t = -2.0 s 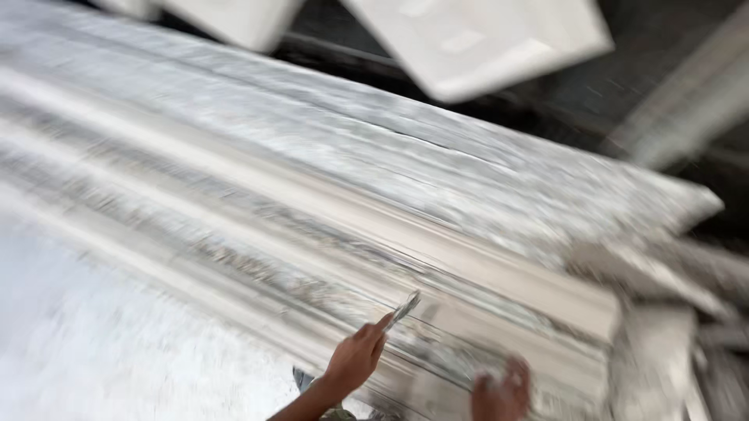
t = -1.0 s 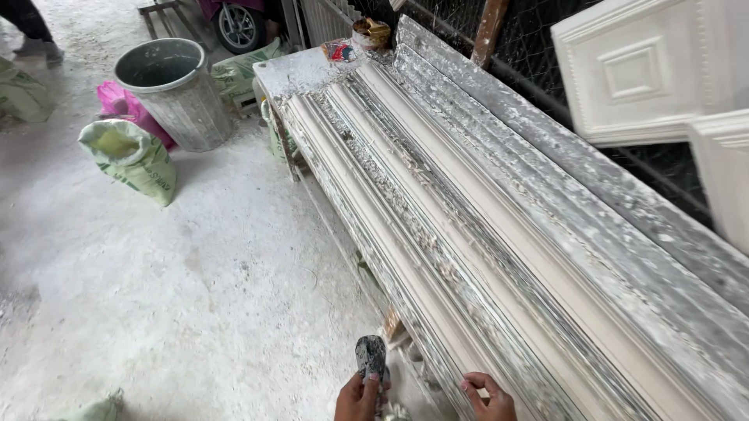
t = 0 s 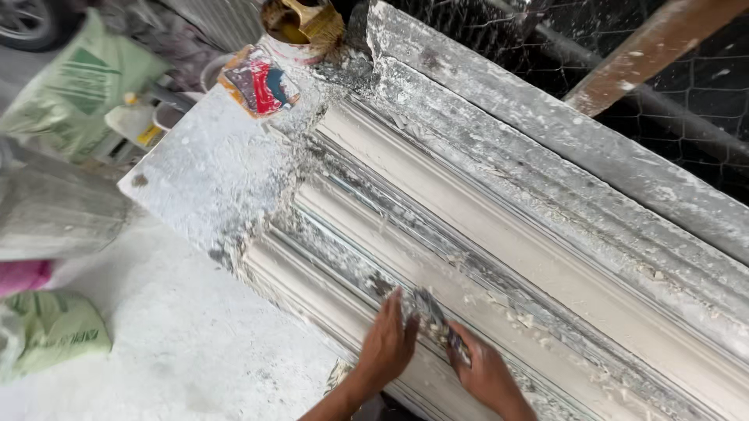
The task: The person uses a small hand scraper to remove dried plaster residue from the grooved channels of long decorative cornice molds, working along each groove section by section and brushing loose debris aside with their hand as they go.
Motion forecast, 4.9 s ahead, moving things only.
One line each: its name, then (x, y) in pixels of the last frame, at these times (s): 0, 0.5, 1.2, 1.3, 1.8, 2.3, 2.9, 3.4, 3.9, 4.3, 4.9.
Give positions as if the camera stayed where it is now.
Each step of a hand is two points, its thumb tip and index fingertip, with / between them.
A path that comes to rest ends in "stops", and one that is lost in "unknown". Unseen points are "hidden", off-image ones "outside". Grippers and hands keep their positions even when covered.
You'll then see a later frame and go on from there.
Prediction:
small metal hand scraper: (442, 323) (442, 276) (358, 225) (386, 244) (406, 260) (393, 321) (435, 205) (441, 192) (409, 189) (452, 217) (405, 147)
left hand: (414, 318)/(399, 291) (419, 279)/(430, 254) (334, 229)/(349, 208) (358, 248)/(381, 222) (384, 260)/(394, 238) (367, 321)/(378, 300) (412, 200)/(420, 181) (423, 190)/(430, 176) (372, 204)/(396, 179) (422, 212)/(441, 190) (356, 186)/(355, 173)
right hand: (452, 357)/(453, 324) (444, 289)/(449, 268) (359, 237)/(363, 218) (385, 259)/(394, 244) (402, 272)/(411, 254) (397, 337)/(398, 314) (434, 220)/(438, 198) (439, 200)/(447, 188) (412, 204)/(414, 187) (454, 234)/(459, 225) (404, 153)/(404, 162)

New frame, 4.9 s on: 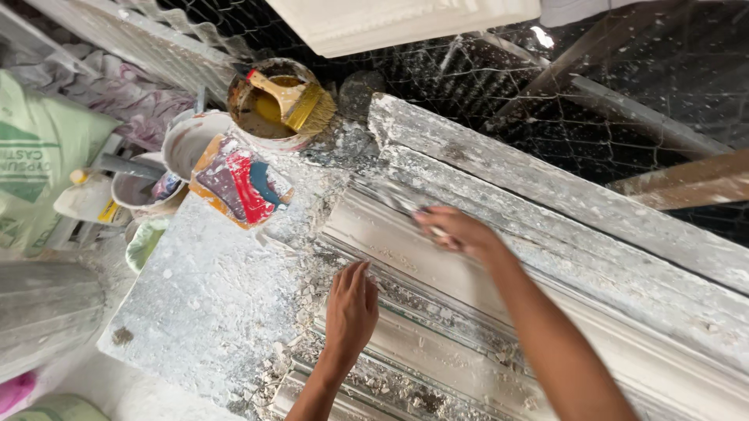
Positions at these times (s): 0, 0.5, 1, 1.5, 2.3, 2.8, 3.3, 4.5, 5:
small metal hand scraper: (414, 212) (451, 256) (369, 191) (423, 220) (479, 255) (429, 222) (610, 308) (646, 333) (546, 268)
left hand: (373, 280)/(368, 261) (451, 275)/(452, 271) (361, 193)/(358, 188) (410, 221)/(430, 214) (470, 257)/(483, 250) (415, 226)/(433, 214) (585, 305)/(581, 301) (635, 332)/(631, 322) (546, 272)/(541, 253)
right hand: (416, 222)/(415, 226) (463, 306)/(454, 281) (630, 416)/(652, 406) (625, 409)/(648, 401) (612, 409)/(635, 398) (616, 408)/(638, 396) (624, 411)/(641, 395) outside outside

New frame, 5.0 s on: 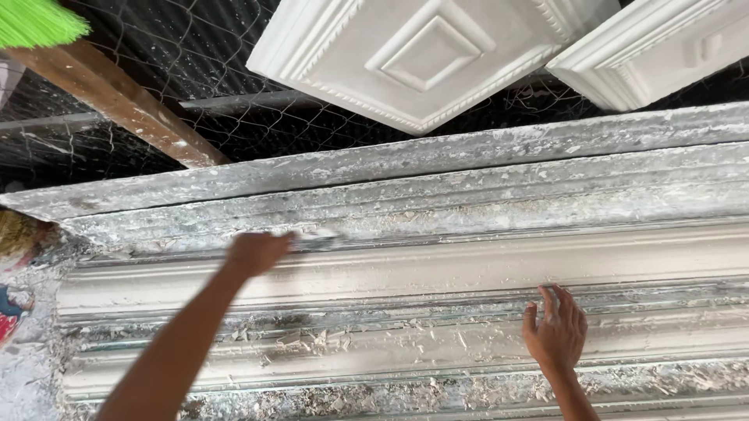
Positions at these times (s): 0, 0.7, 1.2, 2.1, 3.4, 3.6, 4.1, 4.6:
small metal hand scraper: (302, 243) (318, 242) (479, 230) (408, 252) (448, 231) (557, 225) (480, 233) (486, 234)
left hand: (294, 246)/(297, 233) (309, 248)/(314, 235) (463, 231)/(467, 228) (393, 262)/(404, 247) (436, 232)/(433, 221) (541, 220)/(531, 221) (475, 231)/(465, 219) (483, 239)/(473, 226)
right hand: (531, 306)/(543, 286) (539, 310)/(545, 289) (539, 321)/(541, 298) (653, 298)/(655, 281) (656, 294)/(662, 278) (651, 293)/(656, 278) outside outside

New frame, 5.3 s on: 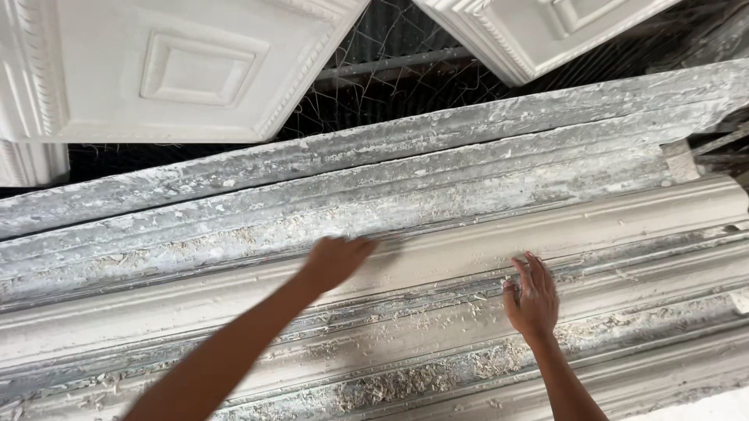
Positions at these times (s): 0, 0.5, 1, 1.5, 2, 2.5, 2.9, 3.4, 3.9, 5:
small metal hand scraper: (377, 243) (505, 225) (306, 243) (510, 206) (488, 206) (431, 235) (476, 227) (532, 219) (563, 215) (554, 207)
left hand: (348, 256)/(373, 238) (479, 240)/(484, 231) (289, 253)/(291, 238) (496, 210)/(494, 207) (482, 214)/(478, 206) (426, 250)/(420, 242) (453, 240)/(467, 228) (519, 228)/(536, 215) (526, 230)/(546, 212) (529, 209)/(538, 202)
right hand: (509, 282)/(515, 259) (507, 282)/(512, 260) (501, 280)/(509, 259) (494, 279)/(498, 259) (666, 248)/(673, 229) (657, 247)/(667, 227) stops

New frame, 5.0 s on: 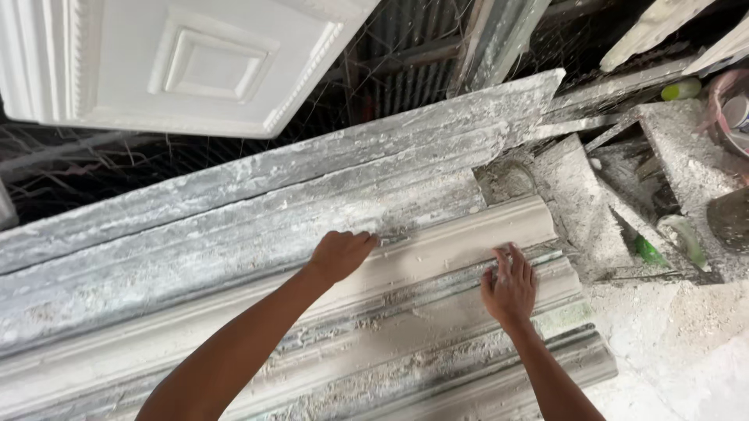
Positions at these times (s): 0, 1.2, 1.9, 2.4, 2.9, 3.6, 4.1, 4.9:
small metal hand scraper: (382, 240) (474, 219) (480, 216) (295, 394) outside outside outside outside
left hand: (355, 245)/(366, 235) (457, 218)/(460, 216) (463, 220)/(468, 216) (302, 418)/(293, 408) outside outside outside outside
right hand: (490, 269)/(497, 248) (488, 278)/(497, 258) (493, 279)/(497, 257) (465, 263)/(462, 246) outside outside outside outside

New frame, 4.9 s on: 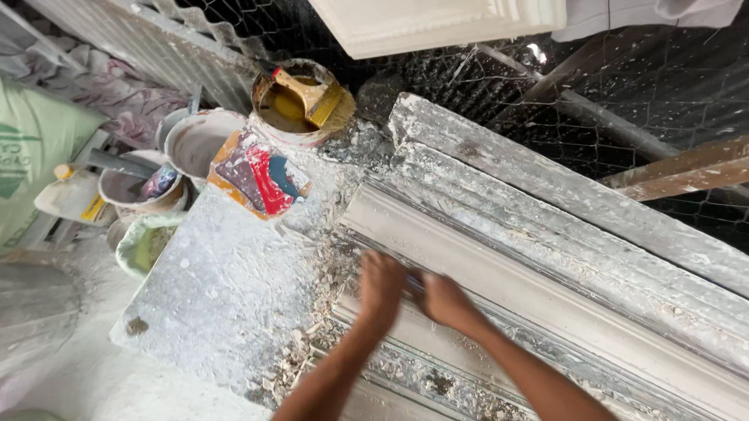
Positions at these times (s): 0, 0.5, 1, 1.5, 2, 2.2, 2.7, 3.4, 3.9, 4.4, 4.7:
small metal hand scraper: (411, 281) (369, 258) (352, 244) (455, 282) (478, 302) (506, 316) (498, 328) (627, 387) (559, 328) (627, 367) (714, 412)
left hand: (374, 279)/(373, 271) (347, 250)/(342, 226) (329, 251)/(333, 240) (440, 275)/(441, 275) (462, 296)/(478, 290) (482, 311)/(499, 308) (481, 331)/(490, 331) (607, 382)/(604, 377) (560, 328)/(559, 315) (623, 367)/(621, 355) (710, 410)/(705, 401)
right hand: (410, 286)/(408, 272) (376, 273)/(370, 251) (508, 355)/(520, 342) (599, 400)/(610, 389) (599, 390)/(612, 382) (601, 389)/(616, 381) (590, 384)/(609, 381) (596, 393)/(603, 394) outside outside outside

